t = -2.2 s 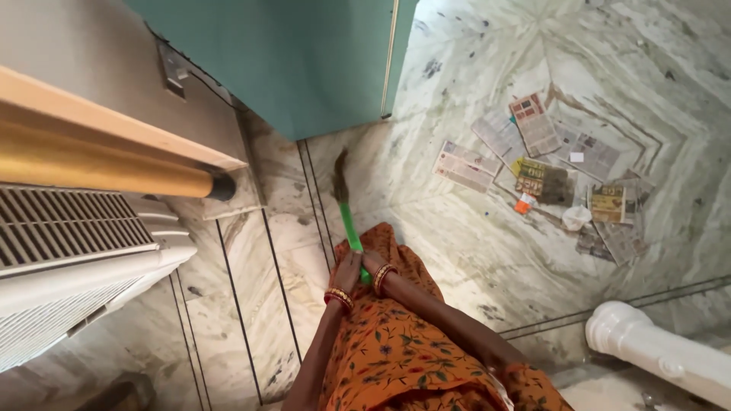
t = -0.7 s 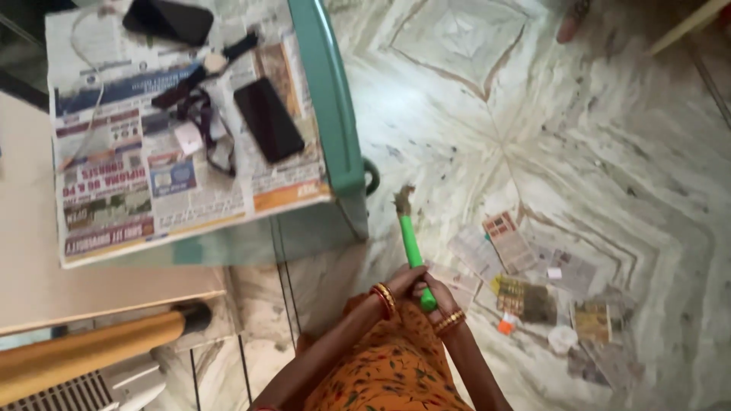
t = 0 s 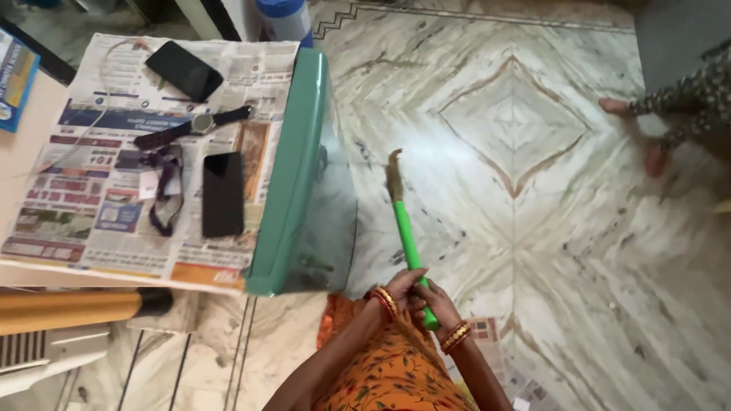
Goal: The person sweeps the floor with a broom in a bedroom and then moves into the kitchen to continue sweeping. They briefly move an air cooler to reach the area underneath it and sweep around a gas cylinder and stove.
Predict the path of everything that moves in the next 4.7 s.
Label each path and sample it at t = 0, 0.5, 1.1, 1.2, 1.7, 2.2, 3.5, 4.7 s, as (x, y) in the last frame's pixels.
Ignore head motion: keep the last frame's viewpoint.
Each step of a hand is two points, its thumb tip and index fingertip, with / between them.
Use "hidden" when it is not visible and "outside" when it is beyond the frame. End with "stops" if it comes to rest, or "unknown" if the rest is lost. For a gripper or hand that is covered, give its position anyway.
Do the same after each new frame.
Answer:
grass broom with green handle: (400, 209) (379, 121) (358, 50) (350, 39) (271, 18) outside outside outside
left hand: (425, 268)/(424, 279) (419, 171)/(431, 180) (408, 83)/(419, 87) (400, 67)/(409, 71) (326, 30)/(331, 32) outside outside outside
right hand: (420, 283)/(414, 283) (423, 179)/(422, 182) (415, 75)/(411, 81) (409, 61)/(404, 66) (332, 13)/(333, 21) outside outside outside

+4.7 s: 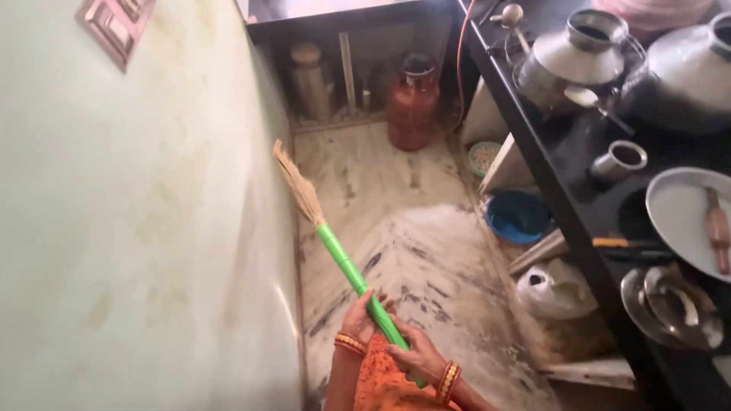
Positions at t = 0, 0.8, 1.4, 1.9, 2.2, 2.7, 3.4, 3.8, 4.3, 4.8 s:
grass broom with green handle: (327, 233) (348, 86) (390, 6) outside outside outside outside outside outside outside
left hand: (368, 286)/(376, 290) (380, 134)/(383, 137) (402, 54)/(406, 55) (408, 29)/(414, 39) (405, 21)/(408, 31) (417, 2)/(418, 13) outside outside outside outside
right hand: (388, 344)/(384, 311) (390, 168)/(398, 147) (399, 69)/(411, 53) (405, 35)/(414, 20) (399, 26)/(403, 7) (411, 14)/outside outside outside outside outside

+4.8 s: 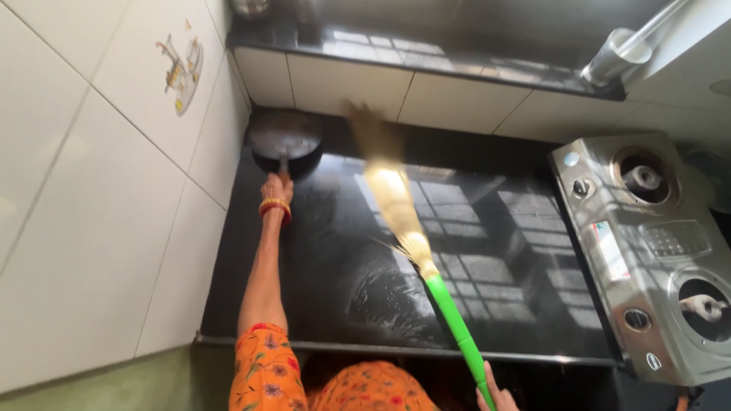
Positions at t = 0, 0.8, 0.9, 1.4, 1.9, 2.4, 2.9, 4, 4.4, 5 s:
grass broom with green handle: (434, 281) (409, 336) (418, 324) (419, 317) (431, 380) (428, 408) outside outside (355, 362) (348, 354)
flat black pan with wooden handle: (283, 137) (293, 133) (291, 133) (288, 156) (309, 234) (309, 234) hidden hidden hidden hidden
left hand: (295, 177)/(277, 174) (310, 169)/(299, 172) (310, 174)/(297, 175) (310, 200)/(287, 190) (421, 376)/(421, 364) outside outside outside outside outside
right hand: (472, 380)/(482, 349) (517, 397)/(500, 368) (519, 398)/(504, 366) (517, 378)/(503, 352) (557, 407)/(539, 393) outside outside outside (351, 392)/(354, 394) (347, 402)/(353, 393)

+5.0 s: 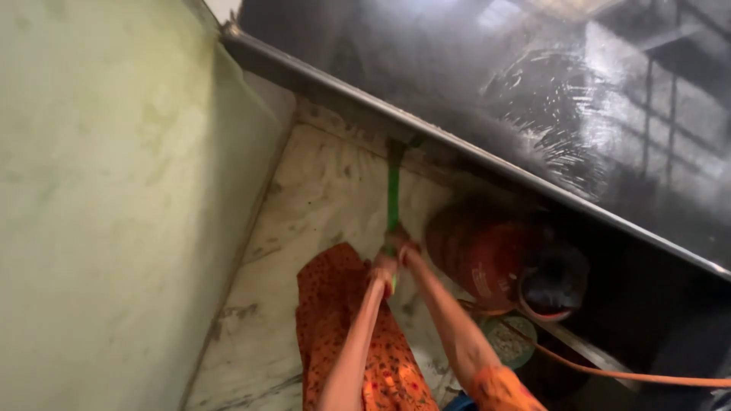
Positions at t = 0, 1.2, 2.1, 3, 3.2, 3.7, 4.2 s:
grass broom with green handle: (394, 180) (314, 164) (323, 269) (384, 236) (379, 260) (395, 264) (466, 282)
left hand: (395, 255)/(394, 257) (322, 313)/(306, 285) (344, 352)/(333, 332) (389, 324)/(389, 331) (375, 406)/(374, 387) (369, 359)/(367, 350) (414, 357)/(403, 340)
right hand: (381, 231)/(386, 224) (309, 273)/(318, 256) (333, 383)/(346, 344) (369, 305)/(373, 300) (357, 370)/(376, 341) (358, 328)/(362, 321) (419, 309)/(419, 311)

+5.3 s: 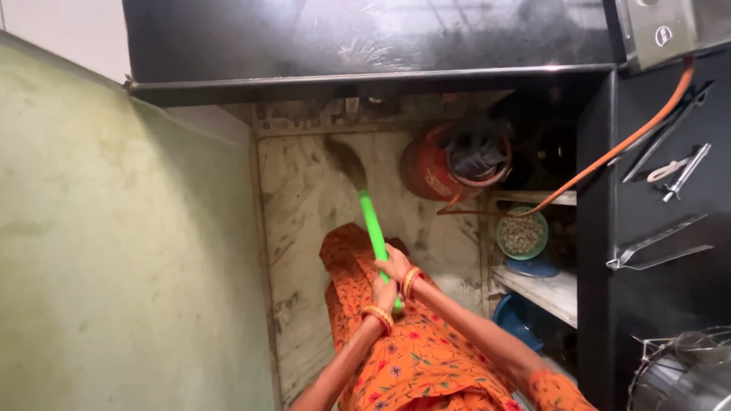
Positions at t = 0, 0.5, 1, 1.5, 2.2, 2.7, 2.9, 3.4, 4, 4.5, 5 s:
grass broom with green handle: (365, 199) (349, 177) (299, 187) (277, 191) (309, 176) (317, 201) (318, 214) (346, 211) (378, 204) (355, 234) (360, 269)
left hand: (393, 271)/(395, 274) (360, 234)/(364, 237) (337, 268)/(338, 263) (331, 242)/(330, 239) (394, 193)/(399, 197) (371, 201)/(375, 203) (397, 214)/(399, 216) (394, 226)/(396, 227) (419, 254)/(417, 253) (430, 270)/(433, 270) (418, 285)/(426, 289)
right hand: (376, 261)/(378, 250) (346, 221)/(351, 220) (323, 256)/(324, 244) (311, 239)/(314, 233) (374, 205)/(365, 187) (357, 215)/(356, 205) (380, 228)/(372, 215) (381, 231)/(384, 229) (403, 253)/(406, 243) (410, 275)/(407, 261) (398, 294)/(399, 288)

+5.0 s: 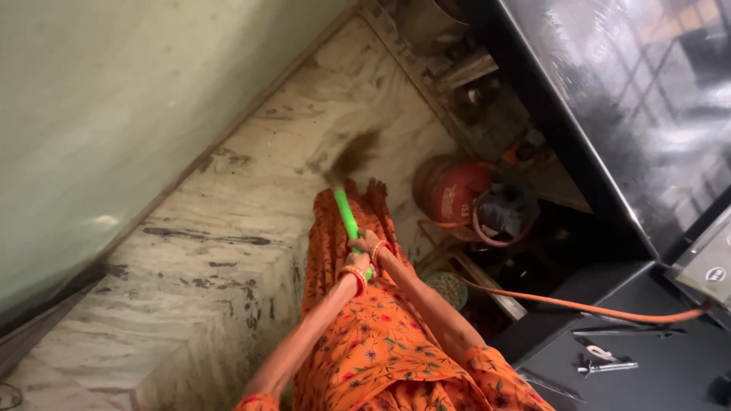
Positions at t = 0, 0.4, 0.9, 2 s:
grass broom with green handle: (340, 193) (395, 159) (380, 110) (387, 63)
left hand: (368, 250)/(371, 259) (382, 245)/(382, 251) (410, 207)/(411, 213) (396, 167)/(397, 176)
right hand: (349, 240)/(351, 237) (375, 223)/(382, 213) (394, 192)/(398, 173) (378, 146)/(386, 135)

